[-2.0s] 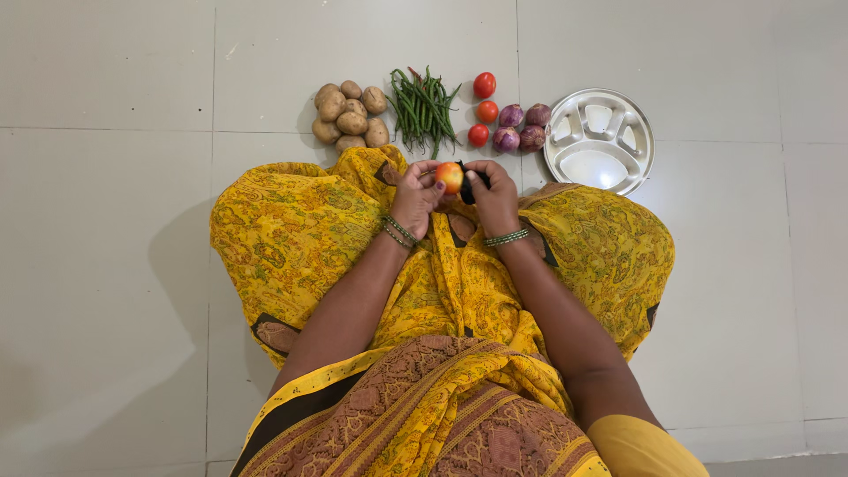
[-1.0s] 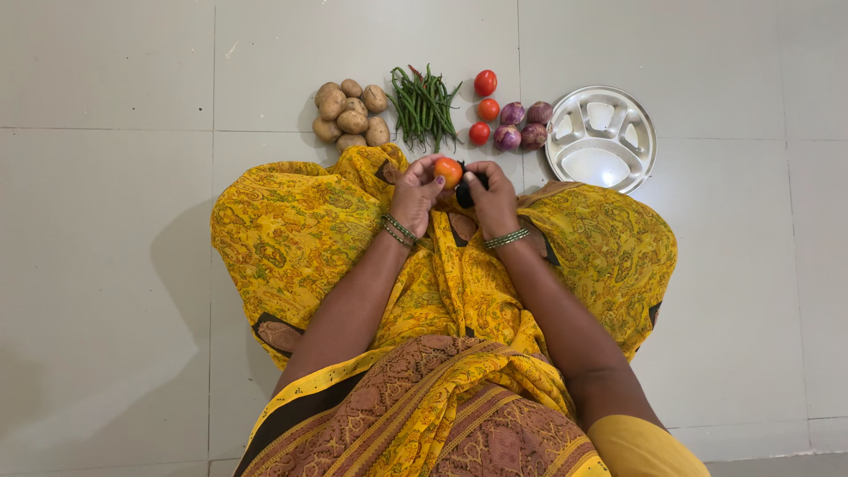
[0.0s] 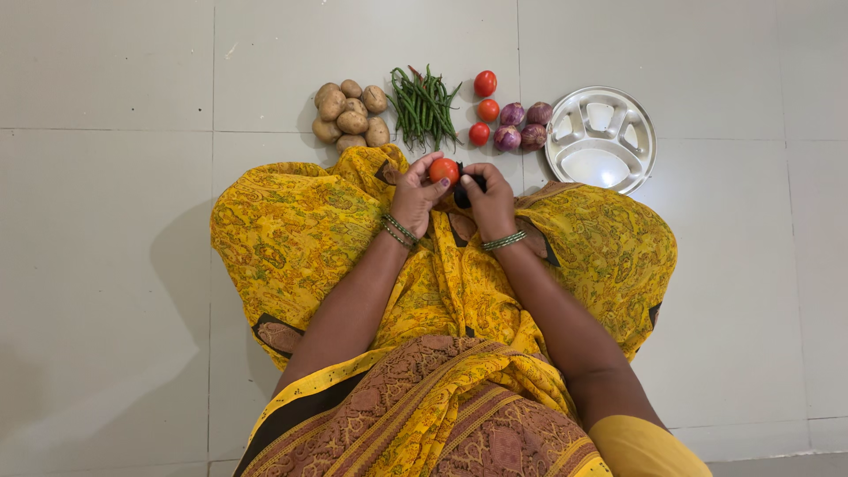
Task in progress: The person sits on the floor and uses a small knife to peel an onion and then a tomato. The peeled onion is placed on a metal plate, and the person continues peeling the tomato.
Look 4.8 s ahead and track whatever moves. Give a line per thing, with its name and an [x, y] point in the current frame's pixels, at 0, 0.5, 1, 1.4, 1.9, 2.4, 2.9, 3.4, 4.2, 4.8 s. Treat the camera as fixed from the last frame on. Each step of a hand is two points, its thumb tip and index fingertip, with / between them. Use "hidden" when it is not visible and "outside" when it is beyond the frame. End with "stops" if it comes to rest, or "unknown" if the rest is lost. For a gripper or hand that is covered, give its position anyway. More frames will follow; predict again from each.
left hand: [448, 181]/[442, 153] [455, 197]/[457, 166] [447, 180]/[439, 157] [455, 194]/[453, 166] [447, 178]/[442, 153] [453, 187]/[446, 163] [454, 187]/[450, 159] [449, 184]/[447, 156] [450, 191]/[444, 162] [457, 200]/[457, 172]

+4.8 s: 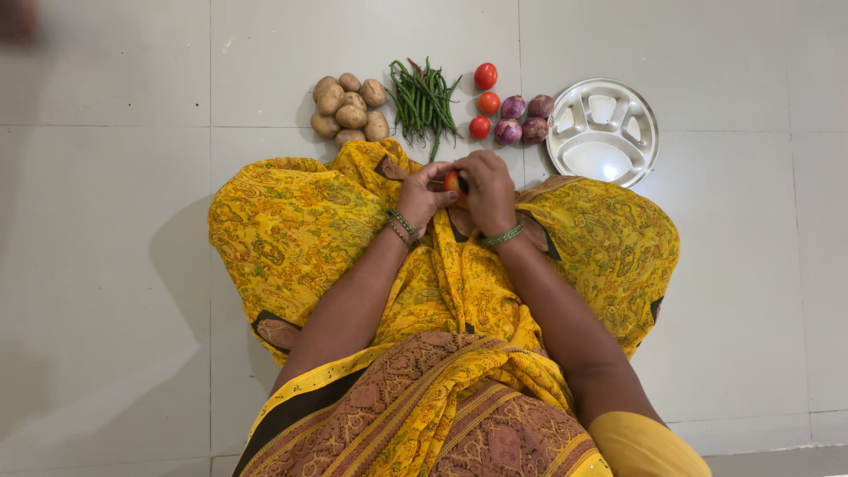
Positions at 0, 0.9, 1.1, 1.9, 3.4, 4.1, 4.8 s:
red-orange tomato: [452, 182] [452, 180] [453, 179] [457, 183] [445, 172] [439, 165] [449, 171]
left hand: [458, 196]/[457, 167] [454, 187]/[456, 161] [451, 185]/[452, 160] [450, 188]/[452, 163] [451, 183]/[449, 156] [447, 172]/[439, 149] [444, 175]/[444, 156]

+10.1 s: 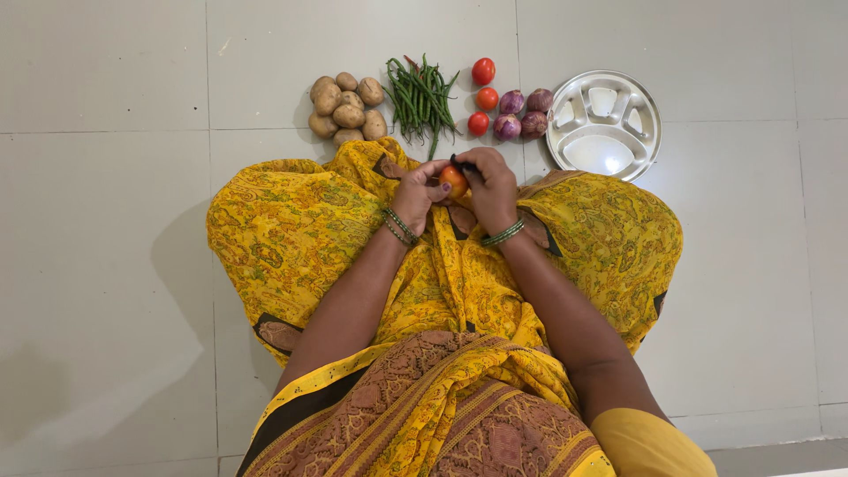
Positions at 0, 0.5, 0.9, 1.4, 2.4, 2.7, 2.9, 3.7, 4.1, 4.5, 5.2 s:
red-orange tomato: [453, 180] [442, 163] [454, 181] [444, 166] [440, 169] [451, 180] [450, 176] [453, 182] [444, 164] [447, 178] [436, 164]
left hand: [451, 185]/[453, 163] [442, 167]/[439, 149] [457, 189]/[456, 161] [446, 172]/[440, 149] [449, 178]/[444, 154] [454, 187]/[450, 162] [447, 177]/[442, 158] [450, 187]/[454, 162] [444, 171]/[438, 151] [452, 189]/[452, 162] [442, 173]/[438, 148]

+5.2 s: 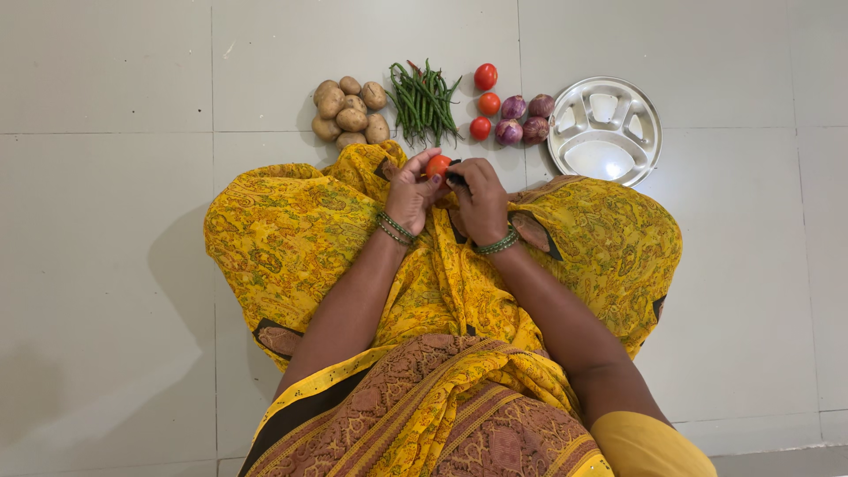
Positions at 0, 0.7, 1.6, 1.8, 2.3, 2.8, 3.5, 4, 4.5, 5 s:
red-orange tomato: [437, 167] [439, 167] [444, 175] [442, 174] [441, 170] [452, 184] [455, 187] [443, 172] [454, 184] [441, 180]
small black peeling knife: [454, 176] [462, 176] [468, 177] [455, 176] [468, 176] [474, 174] [466, 172] [467, 175] [474, 169] [449, 179]
left hand: [443, 176]/[439, 150] [440, 173]/[433, 153] [444, 180]/[440, 160] [450, 186]/[445, 164] [440, 174]/[437, 154] [450, 188]/[452, 165] [457, 195]/[455, 168] [445, 177]/[440, 156] [455, 195]/[453, 164] [449, 189]/[447, 163]
right hand: [457, 183]/[455, 170] [457, 177]/[461, 167] [462, 176]/[464, 168] [461, 183]/[456, 169] [461, 173]/[461, 169] [467, 171]/[467, 164] [464, 172]/[465, 163] [464, 174]/[466, 164] [468, 166]/[468, 158] [454, 183]/[449, 172]

